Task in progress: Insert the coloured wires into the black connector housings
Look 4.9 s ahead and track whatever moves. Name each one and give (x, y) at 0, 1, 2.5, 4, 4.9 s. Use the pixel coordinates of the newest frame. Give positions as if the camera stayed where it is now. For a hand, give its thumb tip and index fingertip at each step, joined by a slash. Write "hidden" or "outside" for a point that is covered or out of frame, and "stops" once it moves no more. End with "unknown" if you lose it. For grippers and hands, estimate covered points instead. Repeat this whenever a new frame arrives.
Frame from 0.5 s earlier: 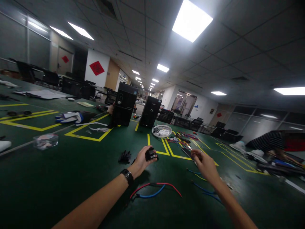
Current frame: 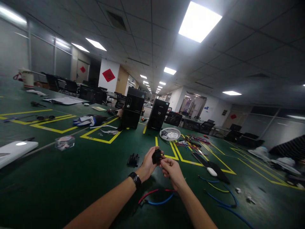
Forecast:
long green-yellow wire: (198, 165) (186, 183) (185, 183) (168, 202) (168, 202)
black connector housing: (157, 156) (157, 157) (161, 159) (120, 153) (130, 157)
left hand: (156, 149)/(158, 148) (156, 151)/(161, 149) (158, 150)/(161, 155) (120, 145)/(123, 151) (132, 163)/(134, 151)
right hand: (160, 161)/(162, 164) (163, 161)/(164, 165) (157, 161)/(157, 174) (150, 166)/(141, 162) (212, 186)/(203, 176)

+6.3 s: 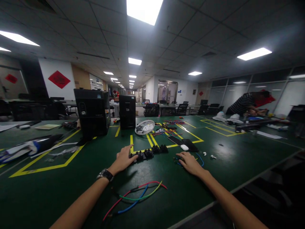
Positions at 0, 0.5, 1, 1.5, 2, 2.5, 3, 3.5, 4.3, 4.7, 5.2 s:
short blue wire: (172, 145) (170, 138) hidden hidden hidden hidden hidden hidden (127, 183) stops
short yellow-green wire: (185, 161) (185, 161) (185, 161) (185, 161) (185, 161) (185, 161) (185, 161) (185, 161) (185, 161) (185, 161) (191, 160)
black connector housing: (132, 156) (125, 153) (127, 153) (131, 156) (131, 157) (130, 156) (134, 156) (130, 158) (118, 159) (115, 161) (115, 161)
black connector housing: (140, 156) (140, 156) hidden hidden hidden hidden hidden hidden (138, 157) (136, 156) (127, 157)
left hand: (137, 156)/(134, 147) (128, 160)/(124, 150) (129, 160)/(124, 145) (131, 159)/(131, 148) (131, 159)/(132, 149) (131, 158)/(131, 148) (132, 162)/(135, 149) (130, 152)/(134, 148) (115, 149)/(120, 152) (115, 146)/(117, 145) (121, 148)/(127, 150)
right hand: (180, 159)/(176, 155) (173, 141)/(172, 142) (132, 152)/(134, 153) (134, 154)/(136, 155) (135, 155)/(137, 158) (132, 157)/(134, 159) (133, 159)/(136, 161) (131, 159)/(135, 163) (135, 163)/(132, 158) (135, 160)/(133, 157) (169, 153)/(166, 151)

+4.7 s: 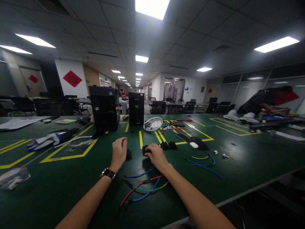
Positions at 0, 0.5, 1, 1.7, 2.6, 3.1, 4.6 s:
short yellow-green wire: (199, 158) (205, 157) (183, 154) (150, 148) hidden hidden (143, 174)
black connector housing: (146, 151) (137, 152) (137, 150) (141, 154) (142, 153) (141, 153) (139, 156)
left hand: (127, 140)/(129, 140) (133, 143)/(138, 145) (134, 144)/(139, 143) (139, 146)/(143, 145) (140, 146)/(146, 144) (139, 144)/(144, 143) (136, 143)/(138, 143)
right hand: (146, 154)/(144, 152) (179, 149)/(176, 148) (168, 144)/(169, 147) (143, 151)/(145, 153) (142, 152)/(147, 156) (143, 151)/(147, 155) (161, 164)/(156, 163)

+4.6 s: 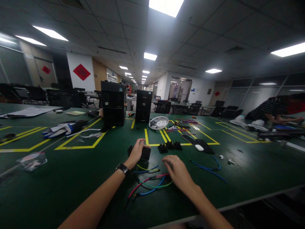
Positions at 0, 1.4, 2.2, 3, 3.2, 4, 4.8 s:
curved blue wire: (219, 164) (204, 158) hidden hidden hidden (172, 142) (167, 172)
black connector housing: (163, 148) (164, 148) (152, 145) (154, 148) (156, 150) (123, 141) (156, 154)
left hand: (143, 140)/(146, 141) (165, 151)/(162, 145) (158, 152)/(155, 143) (158, 155)/(157, 141) (157, 156)/(158, 141) (122, 131)/(128, 131) (146, 151)/(144, 144)
right hand: (167, 163)/(163, 161) (177, 148)/(175, 149) (159, 147)/(162, 152) (157, 149)/(162, 153) (158, 150)/(163, 154) (167, 142)/(165, 151) (154, 158)/(153, 148)

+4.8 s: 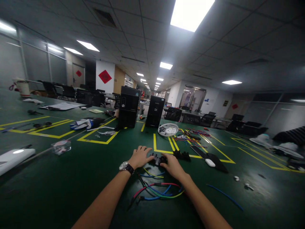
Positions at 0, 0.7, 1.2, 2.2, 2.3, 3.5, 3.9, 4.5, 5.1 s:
short yellow-green wire: (153, 176) (153, 176) (153, 176) hidden hidden hidden (159, 156) (159, 154) hidden
long blue wire: (226, 195) (213, 185) hidden hidden hidden hidden hidden hidden hidden
black connector housing: (178, 155) (178, 155) (178, 155) (145, 142) (140, 142) (154, 154) (154, 155) (156, 156) (158, 157)
left hand: (153, 155)/(152, 148) (155, 159)/(154, 152) (154, 152)/(154, 147) (139, 135)/(142, 136) (136, 135)/(140, 136) (153, 145)/(158, 146) (153, 147)/(157, 147) (154, 148)/(158, 147) (160, 155)/(162, 149)
right hand: (161, 164)/(160, 154) (219, 183)/(217, 185) (176, 156)/(177, 149) (151, 166)/(150, 163) (144, 185)/(142, 167) (159, 157)/(159, 163) (164, 154)/(160, 161) (160, 158)/(159, 165) (159, 161)/(161, 172)

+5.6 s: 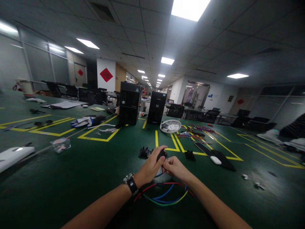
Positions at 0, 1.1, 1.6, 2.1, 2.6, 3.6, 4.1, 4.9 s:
red wire: (157, 184) (157, 184) (184, 211) (205, 187) (250, 205) (255, 158) (188, 167) (190, 166)
long green-yellow wire: (167, 204) (167, 204) (216, 185) (270, 214) (249, 203) stops
curved blue wire: (179, 174) (179, 174) (203, 174) (240, 182) (246, 189) stops
black connector housing: (162, 156) (137, 139) (150, 146) hidden hidden hidden hidden hidden
black connector housing: (190, 155) (190, 155) (190, 155) (190, 155) (190, 155) (184, 154) (157, 149) (161, 153)
left hand: (165, 156)/(167, 147) (134, 133)/(137, 133) (150, 141)/(152, 140) (180, 146)/(179, 147) (178, 152)/(178, 147) (191, 161)/(185, 148) (165, 157)/(160, 141) (163, 159)/(164, 146)
right hand: (162, 161)/(163, 172) (154, 205)/(153, 167) (198, 195)/(191, 191) (215, 184)/(211, 178) (202, 188)/(197, 185) (253, 141)/(248, 134) (163, 149)/(162, 158) (164, 154)/(167, 161)

